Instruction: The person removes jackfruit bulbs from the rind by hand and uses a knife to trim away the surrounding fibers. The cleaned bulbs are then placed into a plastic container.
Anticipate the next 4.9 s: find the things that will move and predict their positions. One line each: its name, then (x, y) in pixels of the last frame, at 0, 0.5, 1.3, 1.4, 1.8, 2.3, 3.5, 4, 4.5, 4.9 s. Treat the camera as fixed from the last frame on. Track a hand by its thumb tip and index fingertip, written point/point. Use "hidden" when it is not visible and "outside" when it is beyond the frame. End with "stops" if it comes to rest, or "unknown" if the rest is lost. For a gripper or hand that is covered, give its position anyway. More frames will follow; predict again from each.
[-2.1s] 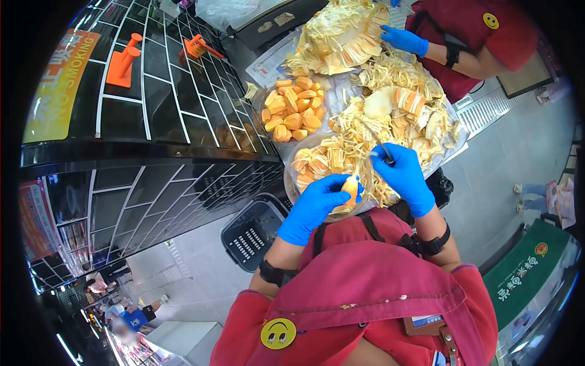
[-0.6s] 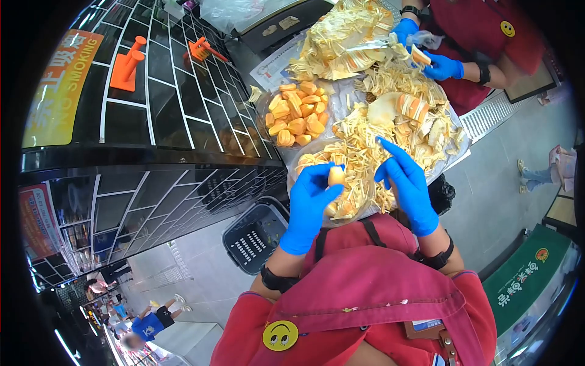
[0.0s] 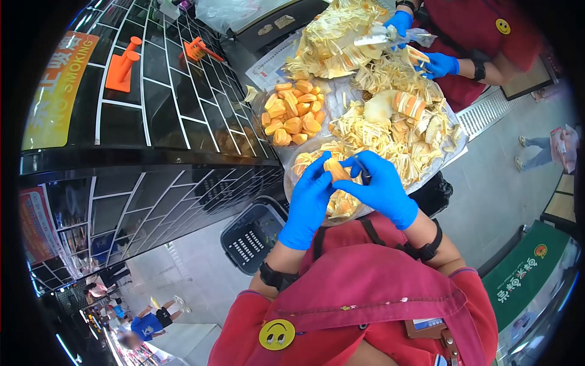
curved knife: (362, 170) (371, 158) (382, 194) (386, 185) (356, 171) (357, 164) (378, 174) (387, 152) (379, 187) (389, 183)
jackfruit bulb: hidden hidden hidden hidden (329, 167) (339, 180) (349, 191) (344, 183) (349, 197) (354, 183)
left hand: (325, 173)/(327, 154) (327, 175)/(330, 158) (310, 122)/(299, 117) (341, 167)/(327, 151) (337, 180)/(323, 157) (346, 197)/(332, 169) (346, 196)/(343, 166) (343, 191)/(347, 168) (342, 201)/(349, 181) (357, 191)/(357, 166)
right hand: (340, 185)/(349, 168) (352, 164)/(359, 149) (380, 206)/(372, 194) (382, 199)/(375, 187) (347, 178)/(351, 172) (348, 186)/(349, 181) (365, 180)/(366, 176) (383, 168)/(394, 147) (365, 193)/(368, 192) (386, 195)/(390, 188)

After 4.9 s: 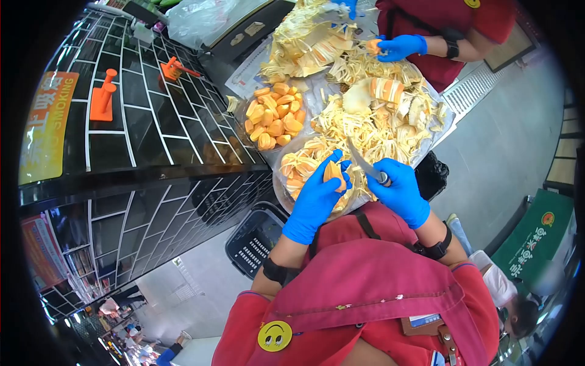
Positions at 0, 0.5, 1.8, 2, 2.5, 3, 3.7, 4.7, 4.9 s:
curved knife: (370, 170) (420, 182) (414, 173) (412, 169) (385, 169) (340, 160) (361, 155) (366, 161) (367, 164)
jackfruit bulb: (335, 176) (347, 190) (256, 125) (250, 105) hidden hidden hidden hidden hidden
jackfruit bulb: hidden hidden hidden hidden hidden (317, 165) (327, 165) (264, 135) (253, 110)
left hand: (338, 183)/(337, 158) (343, 193)/(364, 156) (260, 127)/(245, 116) (251, 107)/(239, 97) (306, 155)/(295, 142) (311, 174)/(311, 161) (321, 171)/(327, 162) (268, 135)/(257, 126) (258, 112)/(248, 107)
right hand: (368, 183)/(371, 175) (408, 193)/(414, 179) (416, 187)/(417, 175) (414, 183)/(417, 172) (392, 179)/(395, 171) (322, 171)/(331, 170) (355, 181)/(371, 166) (369, 174)/(372, 148) (369, 176)/(373, 157)

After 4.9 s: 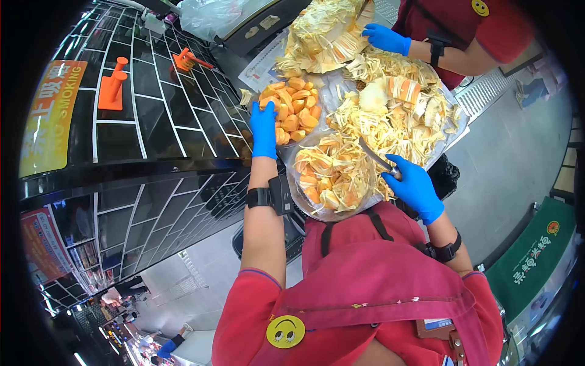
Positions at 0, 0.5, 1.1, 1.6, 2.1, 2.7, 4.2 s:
curved knife: (384, 164) (372, 163) (358, 169) (390, 154) (404, 164) (374, 186) (417, 179)
jackfruit bulb: hidden hidden (340, 179) (334, 170) (350, 171) (347, 178) (350, 165)
left hand: (273, 106)/(263, 100) (319, 172)/(319, 154) (348, 195)/(343, 168) (332, 177)/(338, 157) (346, 181)/(341, 159) (359, 188)/(340, 163) (340, 165)/(353, 153)
right hand: (386, 176)/(390, 157) (376, 177)/(378, 161) (346, 184)/(353, 178) (372, 176)/(368, 173) (403, 178)/(416, 147) (383, 202)/(381, 164) (420, 185)/(418, 169)

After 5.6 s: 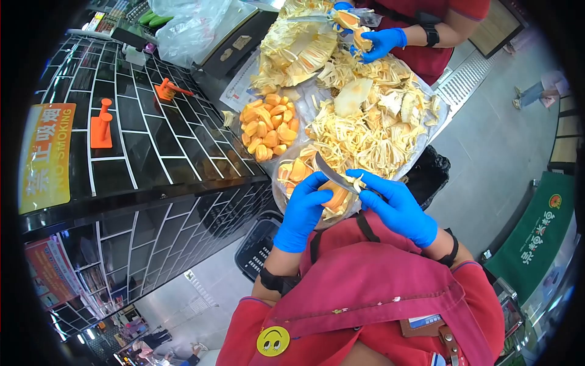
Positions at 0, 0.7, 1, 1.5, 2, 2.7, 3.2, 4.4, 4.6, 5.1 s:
curved knife: (346, 184) (398, 170) (358, 179) (373, 189) (406, 165) (397, 160) (343, 173) (387, 175) (382, 169) (342, 170)
jackfruit bulb: (333, 195) (319, 180) (330, 181) (337, 190) (258, 132) hidden hidden hidden hidden hidden
jackfruit bulb: hidden hidden hidden hidden hidden hidden (309, 179) (253, 106) hidden hidden
left hand: (327, 195)/(333, 173) (306, 173)/(331, 164) (314, 172)/(341, 169) (324, 178)/(349, 182) (266, 139)/(251, 130) (307, 173)/(294, 159) (297, 185)/(305, 165) (253, 103)/(245, 96) (283, 161)/(276, 165) (306, 179)/(287, 169)
right hand: (363, 196)/(351, 173) (403, 176)/(413, 151) (375, 191)/(369, 161) (370, 170)/(355, 158) (405, 171)/(413, 148) (400, 174)/(402, 163) (331, 187)/(334, 178) (375, 179)/(372, 175) (375, 181)/(373, 178) (335, 187)/(342, 173)

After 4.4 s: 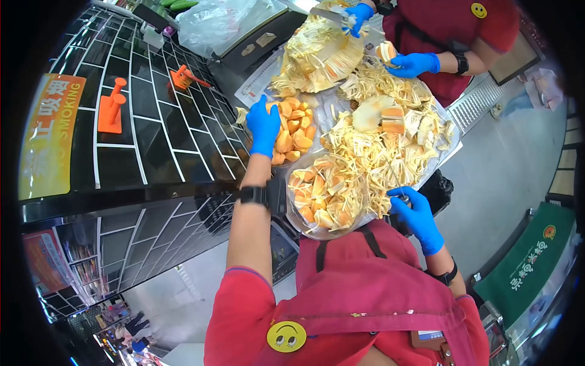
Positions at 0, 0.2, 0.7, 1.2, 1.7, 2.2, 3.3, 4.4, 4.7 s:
curved knife: (402, 198) (398, 190) (361, 188) (351, 193) (390, 165) (384, 196) (412, 192) (412, 183) (367, 198)
jackfruit bulb: hidden hidden (311, 184) (337, 206) (333, 198) (345, 201) (349, 204) (343, 191) (352, 191)
left hand: (274, 105)/(266, 96) (299, 169)/(290, 171) (321, 191)/(304, 178) (342, 216)/(338, 201) (323, 200)/(331, 183) (359, 219)/(346, 194) (351, 212)/(353, 187) (325, 190)/(348, 173) (346, 192)/(354, 172)
right hand: (391, 201)/(388, 195) (390, 201)/(387, 198) (353, 204)/(360, 191) (342, 208)/(351, 196) (370, 187)/(368, 181) (366, 216)/(373, 191) (396, 202)/(403, 184) (396, 182)/(401, 164) (361, 218)/(369, 197)

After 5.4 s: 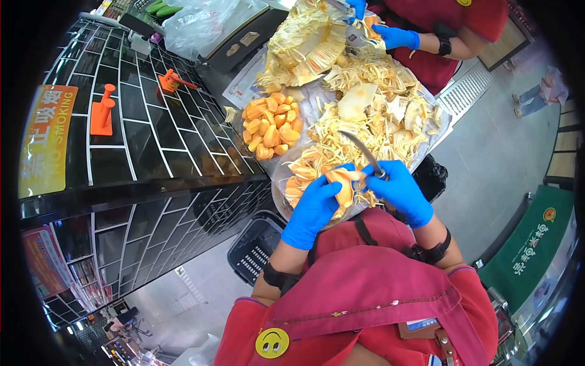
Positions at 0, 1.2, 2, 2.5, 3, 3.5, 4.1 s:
curved knife: (370, 160) (344, 181) (364, 158) (396, 147) (393, 160) (405, 165) (332, 188)
jackfruit bulb: (341, 186) (322, 175) (327, 176) (295, 170) (253, 136) hidden hidden
left hand: (336, 182)/(342, 163) (317, 187)/(317, 162) (318, 188)/(320, 164) (282, 170)/(296, 160) (256, 137)/(246, 129) (290, 158)/(280, 151) (332, 205)/(320, 193)
right hand: (364, 184)/(359, 182) (356, 195)/(352, 165) (374, 164)/(359, 155) (383, 146)/(388, 134) (384, 162)/(388, 157) (395, 165)/(399, 158) (323, 206)/(330, 191)

